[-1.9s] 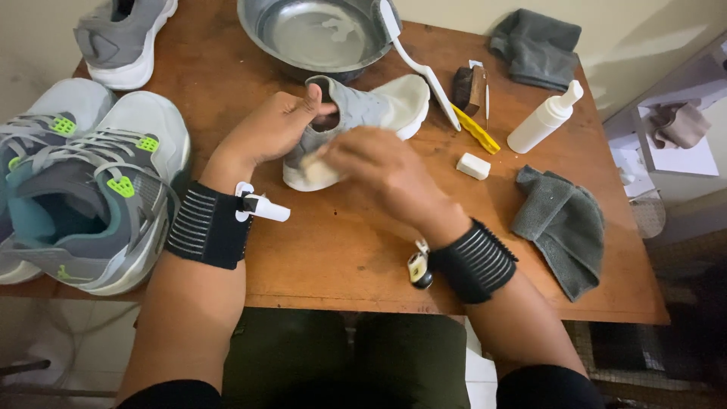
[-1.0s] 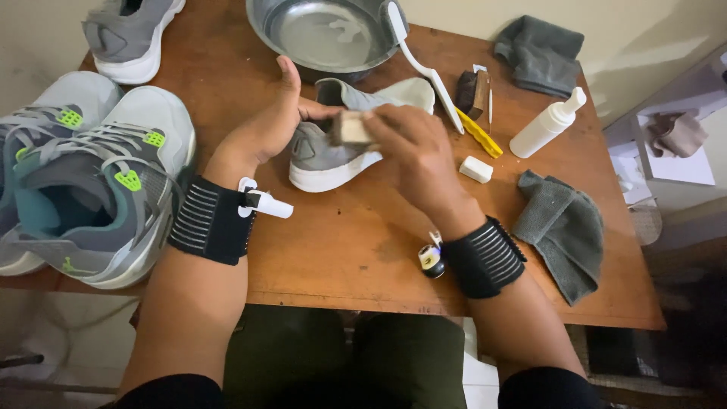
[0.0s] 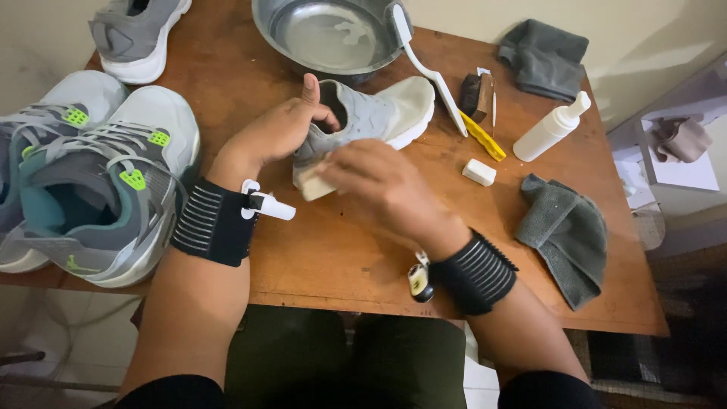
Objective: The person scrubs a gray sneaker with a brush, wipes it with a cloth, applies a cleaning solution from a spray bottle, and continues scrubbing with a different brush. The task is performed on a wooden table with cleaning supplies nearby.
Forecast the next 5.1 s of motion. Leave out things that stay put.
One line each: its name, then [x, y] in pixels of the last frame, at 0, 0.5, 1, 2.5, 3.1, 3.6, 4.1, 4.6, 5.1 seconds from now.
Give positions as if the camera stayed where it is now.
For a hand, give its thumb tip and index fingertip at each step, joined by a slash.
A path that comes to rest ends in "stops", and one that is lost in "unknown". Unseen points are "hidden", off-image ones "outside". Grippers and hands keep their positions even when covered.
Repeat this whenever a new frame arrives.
gray slip-on sneaker: [363, 125] [360, 126] [361, 127] [362, 134] [363, 132] [358, 143] [368, 147] stops
light wooden scrub brush: [316, 181] [344, 161] [345, 139] [394, 134] [418, 110] [408, 113] [460, 135] [447, 155] [456, 156]
left hand: [311, 71]/[340, 137] [302, 69]/[345, 137] [292, 62]/[344, 139] [321, 80]/[352, 137] [345, 156]/[349, 136] [324, 165]/[344, 152] [342, 158]/[346, 149] [343, 167]/[343, 151] [344, 148]/[332, 138]
right hand: [348, 172]/[318, 169] [357, 163]/[346, 148] [369, 147]/[357, 129] [406, 135]/[394, 127] [425, 124]/[424, 103] [421, 129]/[420, 115] [470, 136]/[474, 124] [456, 146]/[452, 140] [490, 147]/[493, 146]

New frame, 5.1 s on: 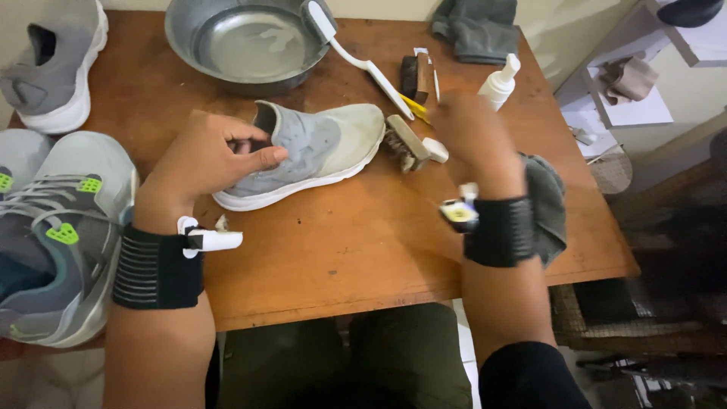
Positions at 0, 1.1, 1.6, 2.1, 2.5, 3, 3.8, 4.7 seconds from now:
gray slip-on sneaker: [306, 151] [297, 148] [291, 153] [290, 146] [290, 150] [285, 142] [279, 147] [278, 148]
dark gray cloth: [543, 204] [370, 164] [361, 156] [349, 167] [349, 151] [316, 166] [342, 145] [333, 165]
left hand: [283, 158]/[271, 150] [285, 117]/[281, 137] [293, 107]/[293, 113] [269, 107]/[278, 117] [276, 109]/[285, 124] [257, 100]/[260, 117] stops
right hand: [432, 127]/[437, 126] [374, 96]/[376, 62] [315, 149]/[303, 118] [360, 128]/[347, 105] [331, 147]/[309, 108] [296, 199]/[260, 187] [317, 170]/[291, 136] [316, 175]/[289, 145]

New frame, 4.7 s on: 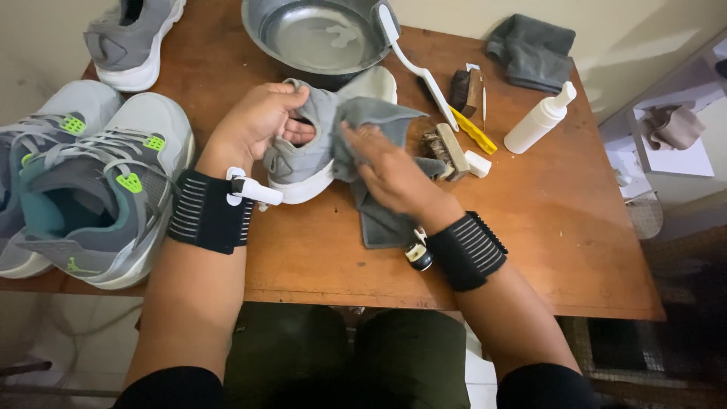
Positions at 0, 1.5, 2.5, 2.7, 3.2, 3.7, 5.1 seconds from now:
gray slip-on sneaker: [324, 136] [324, 132] [320, 158] [324, 156] [324, 155] [327, 153] [334, 129]
dark gray cloth: [379, 159] [398, 139] [373, 137] [376, 128] [348, 141] [402, 136] [406, 123]
left hand: [309, 89]/[310, 102] [302, 85]/[305, 100] [327, 117]/[328, 136] [325, 120]/[324, 139] [317, 113]/[320, 126] [313, 111]/[311, 125] [316, 147]/[291, 166]
right hand: [360, 166]/[340, 134] [408, 131]/[393, 115] [334, 171]/[338, 114] [354, 146]/[353, 109] [350, 174]/[326, 163] [384, 128]/[393, 97] [394, 128]/[403, 83]

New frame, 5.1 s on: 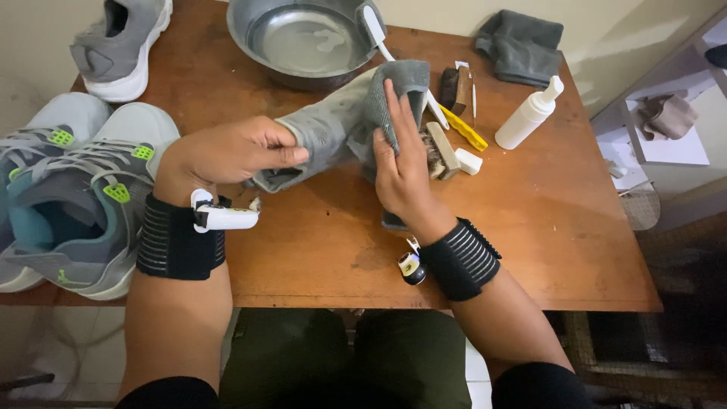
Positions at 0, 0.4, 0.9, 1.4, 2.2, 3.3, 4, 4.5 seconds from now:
gray slip-on sneaker: [321, 134] [339, 128] [330, 140] [329, 145] [326, 156] [321, 117] [317, 144] [316, 150]
dark gray cloth: [392, 125] [355, 131] [370, 130] [380, 128] [376, 125] [413, 156] [518, 190] [492, 195]
left hand: [303, 152]/[280, 173] [324, 179]/[303, 199] [336, 186]/[315, 204] [337, 197]/[318, 212] [324, 156]/[337, 167] [293, 107]/[293, 101] [297, 109]/[261, 134] [297, 107]/[272, 135]
right hand: [381, 131]/[387, 85] [347, 161]/[334, 140] [342, 154]/[328, 139] [344, 147]/[330, 132] [338, 155]/[329, 114] [468, 116]/[456, 107] [579, 116]/[571, 127] [537, 101]/[529, 104]

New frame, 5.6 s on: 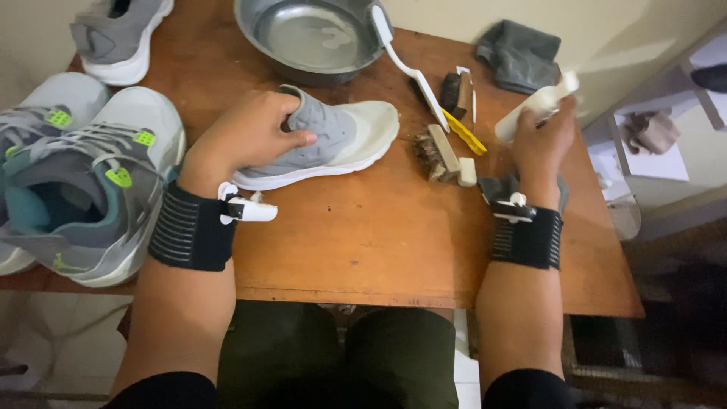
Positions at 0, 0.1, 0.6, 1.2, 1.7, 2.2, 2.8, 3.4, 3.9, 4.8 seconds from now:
gray slip-on sneaker: [323, 139] [321, 137] [309, 145] [311, 142] [310, 142] [322, 141] [320, 143] [322, 145] stops
white spray bottle: [534, 109] [536, 99] [375, 136] [358, 156] [374, 140] [537, 113] [531, 128] stops
yellow brush with black bristles: [462, 132] [462, 132] [462, 132] [462, 132] [462, 132] [462, 132] [462, 132] [462, 132] [441, 100] [491, 61]
left hand: [314, 138]/[274, 131] [309, 130]/[276, 128] [306, 122]/[283, 123] [304, 117]/[279, 119] [304, 120]/[277, 121] [306, 123]/[269, 118] [305, 122]/[270, 119] [307, 131]/[278, 133] stops
right hand: [533, 111]/[558, 90] [546, 104]/[577, 69] [374, 157]/[369, 107] [361, 169]/[341, 135] [378, 159]/[367, 116] [534, 103]/[571, 78] [550, 104]/[592, 84] [469, 126]/[466, 116] [467, 128]/[464, 115] [502, 85]/[490, 118]

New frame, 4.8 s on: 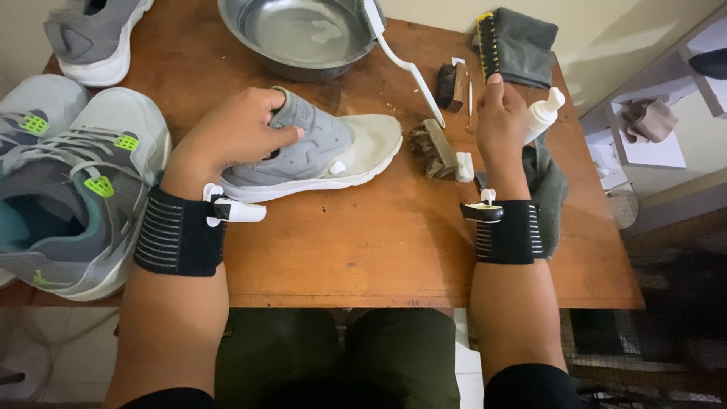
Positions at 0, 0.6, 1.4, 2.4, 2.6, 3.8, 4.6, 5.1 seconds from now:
yellow brush with black bristles: [488, 55] [464, 87] [420, 103] stops
white long-handled brush: [401, 64] [401, 64] [401, 64] [417, 66] [413, 101] [377, 150] [422, 135] [409, 142]
left hand: [299, 134]/[262, 125] [300, 135]/[263, 133] [302, 136]/[272, 136] [291, 164]/[301, 134] [285, 156]/[300, 129] [296, 145]/[295, 132] stops
right hand: [498, 77]/[487, 111] [475, 115]/[476, 112] [443, 95]/[446, 88] [439, 90]/[434, 75] [433, 112]/[424, 100] [397, 149]/[375, 148] [439, 134]/[424, 134] [427, 143]/[423, 149]

